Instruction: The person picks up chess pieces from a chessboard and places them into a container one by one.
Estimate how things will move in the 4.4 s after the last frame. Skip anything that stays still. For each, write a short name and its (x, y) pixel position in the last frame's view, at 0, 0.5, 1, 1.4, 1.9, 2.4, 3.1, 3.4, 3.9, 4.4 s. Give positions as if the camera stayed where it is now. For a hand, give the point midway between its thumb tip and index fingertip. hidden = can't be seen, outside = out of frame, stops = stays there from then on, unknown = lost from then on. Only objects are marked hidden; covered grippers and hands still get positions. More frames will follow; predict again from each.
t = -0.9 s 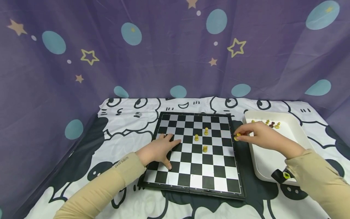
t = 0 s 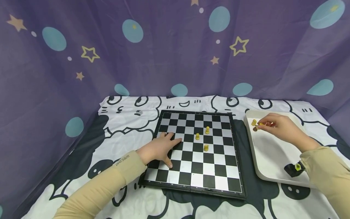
yellow chess pawn: (259, 127) (266, 129) (264, 130) stops
right hand: (255, 127) (261, 128) (259, 129) (258, 130) (257, 130) (260, 127) (251, 124) (244, 125) (231, 131) (222, 135)

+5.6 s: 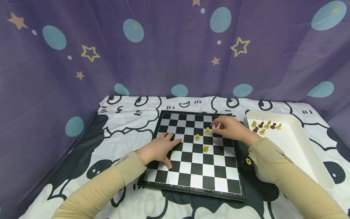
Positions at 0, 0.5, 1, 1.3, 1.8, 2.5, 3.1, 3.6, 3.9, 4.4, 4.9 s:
yellow chess pawn: (207, 131) (207, 131) (207, 132) (207, 131) (208, 130) (211, 133) (215, 138) (222, 141) (227, 138) (242, 128) (263, 120)
right hand: (208, 128) (205, 129) (203, 131) (203, 131) (204, 130) (207, 131) (211, 138) (219, 140) (224, 137) (240, 128) (261, 120)

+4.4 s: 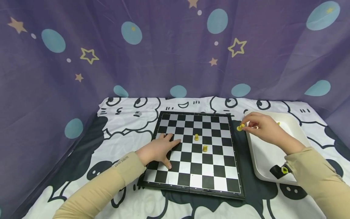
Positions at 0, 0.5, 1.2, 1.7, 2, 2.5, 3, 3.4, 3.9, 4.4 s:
yellow chess pawn: (240, 128) (260, 120) (268, 126) (267, 130) stops
right hand: (238, 127) (259, 119) (266, 126) (265, 129) (264, 129) (264, 129) (264, 127) (264, 124) (257, 122) (242, 123)

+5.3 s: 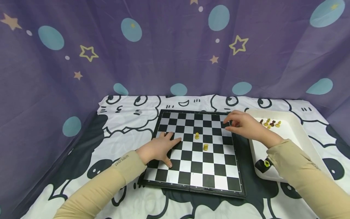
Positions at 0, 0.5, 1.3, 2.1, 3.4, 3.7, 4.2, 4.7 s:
yellow chess piece: (206, 147) (206, 147) (206, 147) (205, 147) (206, 143) (208, 139) (216, 139) (225, 140)
right hand: (221, 127) (209, 135) (202, 145) (202, 148) (202, 143) (204, 139) (213, 138) (223, 140)

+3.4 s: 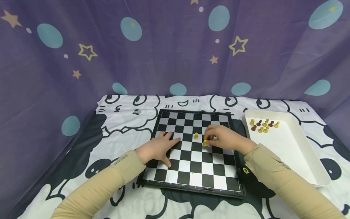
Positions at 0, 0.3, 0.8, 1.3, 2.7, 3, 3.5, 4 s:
yellow chess piece: (205, 143) (207, 139) (215, 139) (224, 140) (261, 122) (269, 122) (275, 125) (274, 128)
right hand: (202, 143) (204, 139) (213, 138) (222, 140) (261, 122) (268, 121) (273, 124) (273, 127)

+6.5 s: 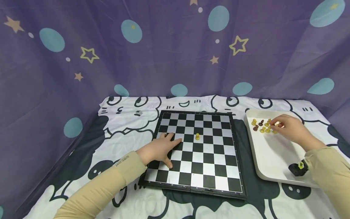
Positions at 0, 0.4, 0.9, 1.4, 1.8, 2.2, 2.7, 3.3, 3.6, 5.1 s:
right hand: (266, 126) (259, 125) (248, 125) (234, 127) (225, 129) (209, 131) (198, 132) (193, 136) (193, 136) (196, 134)

